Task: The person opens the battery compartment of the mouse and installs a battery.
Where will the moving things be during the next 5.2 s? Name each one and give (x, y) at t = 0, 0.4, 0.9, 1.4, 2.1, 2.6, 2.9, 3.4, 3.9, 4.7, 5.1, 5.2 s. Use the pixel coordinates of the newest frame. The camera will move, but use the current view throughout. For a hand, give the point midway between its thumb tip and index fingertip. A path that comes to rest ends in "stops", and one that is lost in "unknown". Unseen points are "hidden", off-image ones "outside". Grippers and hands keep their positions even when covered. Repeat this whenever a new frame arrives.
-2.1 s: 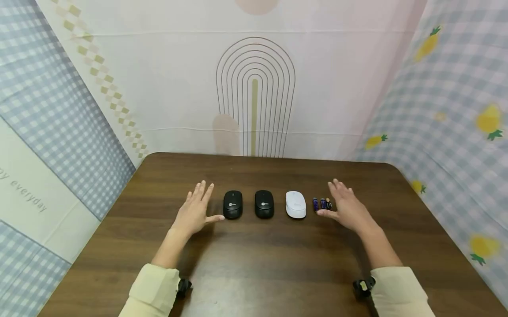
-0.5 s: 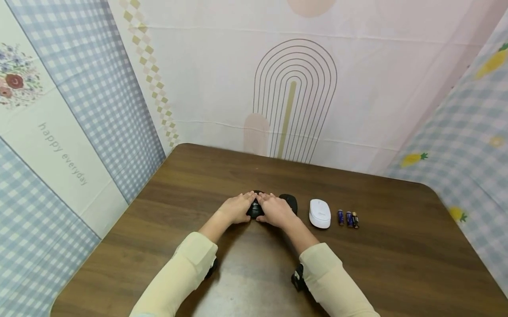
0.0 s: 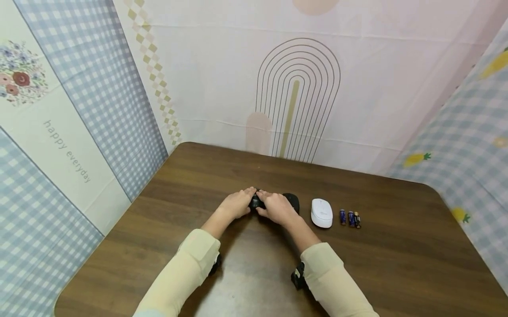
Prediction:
black wireless mouse: (256, 203) (256, 199) (258, 209) (261, 219) (261, 222) (260, 221) (259, 220) stops
left hand: (255, 198) (256, 196) (259, 199) (260, 206) stops
right hand: (258, 199) (260, 194) (266, 194) (269, 201) (267, 210) (267, 210) (266, 208) (268, 207) (266, 207) (264, 202) stops

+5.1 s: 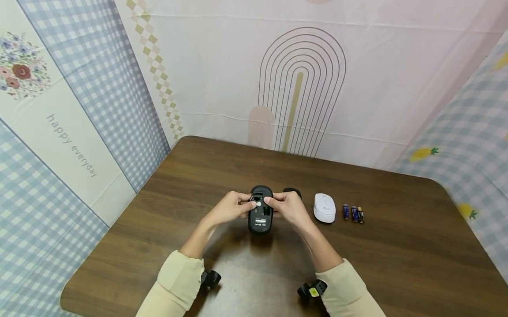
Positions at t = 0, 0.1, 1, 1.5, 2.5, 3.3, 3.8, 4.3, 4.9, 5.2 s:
black battery cover: (264, 191) (264, 191) (263, 188) (258, 183) (258, 188) (251, 194) stops

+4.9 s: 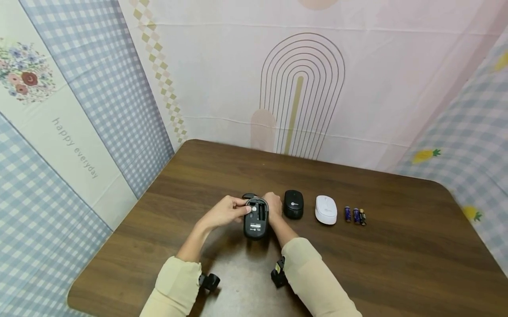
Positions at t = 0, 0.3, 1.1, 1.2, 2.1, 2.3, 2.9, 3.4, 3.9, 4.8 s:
black wireless mouse: (256, 217) (258, 218) (267, 222) (268, 222) (268, 223) (269, 223) (276, 226) stops
blue AA battery: (348, 214) (348, 214) (348, 214) (348, 214) (346, 215) (348, 214) (330, 207) (298, 210) (286, 217) (286, 218)
left hand: (255, 208) (256, 208) (266, 213) (267, 213) (267, 213) (268, 213) (275, 213) stops
right hand: (261, 201) (271, 193) (357, 205) (355, 209) (347, 212) (348, 210) (330, 203) (299, 205) (288, 211) (288, 215)

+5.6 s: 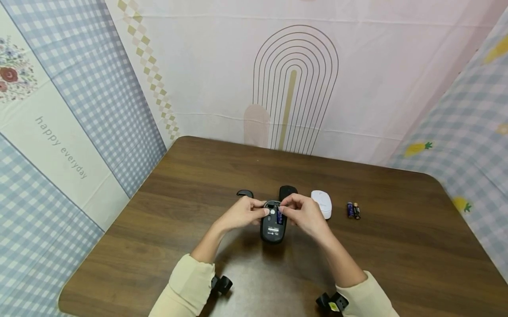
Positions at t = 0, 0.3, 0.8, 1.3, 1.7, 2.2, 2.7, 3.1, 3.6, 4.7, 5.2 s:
black wireless mouse: (273, 222) (274, 223) (274, 220) (273, 220) (274, 220) (274, 220) (272, 220) (270, 220) (262, 216) (230, 191) (227, 190)
blue AA battery: (280, 215) (280, 216) (280, 214) (279, 214) (281, 214) (281, 214) (279, 214) (276, 214) (267, 210) (234, 185) (232, 185)
left hand: (272, 209) (272, 209) (272, 207) (272, 208) (273, 207) (272, 207) (272, 207) (269, 207) (259, 205) (227, 183) (224, 182)
right hand: (282, 208) (282, 209) (281, 202) (280, 205) (283, 205) (282, 205) (280, 204) (278, 204) (280, 203) (299, 211) (299, 212)

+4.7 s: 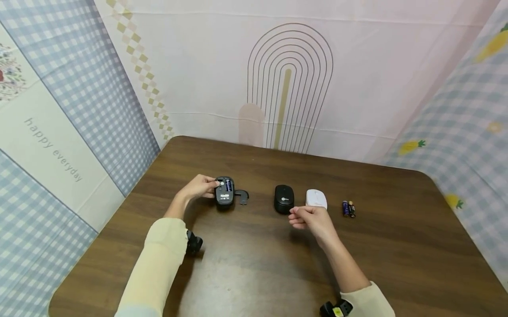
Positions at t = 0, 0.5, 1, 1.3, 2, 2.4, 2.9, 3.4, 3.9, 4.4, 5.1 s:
left hand: (222, 183) (219, 182) (220, 181) (221, 180) (222, 179) (223, 174) (268, 177) (285, 197) (285, 202) (284, 202) (283, 197)
right hand: (295, 211) (294, 211) (293, 213) (291, 213) (288, 218) (297, 208) (296, 194) (293, 201) (291, 204) (289, 202) (290, 198)

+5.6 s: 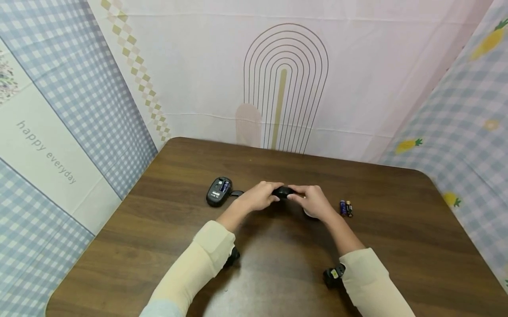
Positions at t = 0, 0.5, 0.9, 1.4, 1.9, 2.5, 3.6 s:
black wireless mouse: (283, 194) (281, 201) (282, 210) (281, 214) (280, 219) stops
left hand: (284, 191) (285, 196) (286, 199) (283, 201) (282, 206) (281, 205) (278, 210)
right hand: (289, 191) (290, 195) (292, 196) (292, 202) (290, 206) (287, 210) (285, 207)

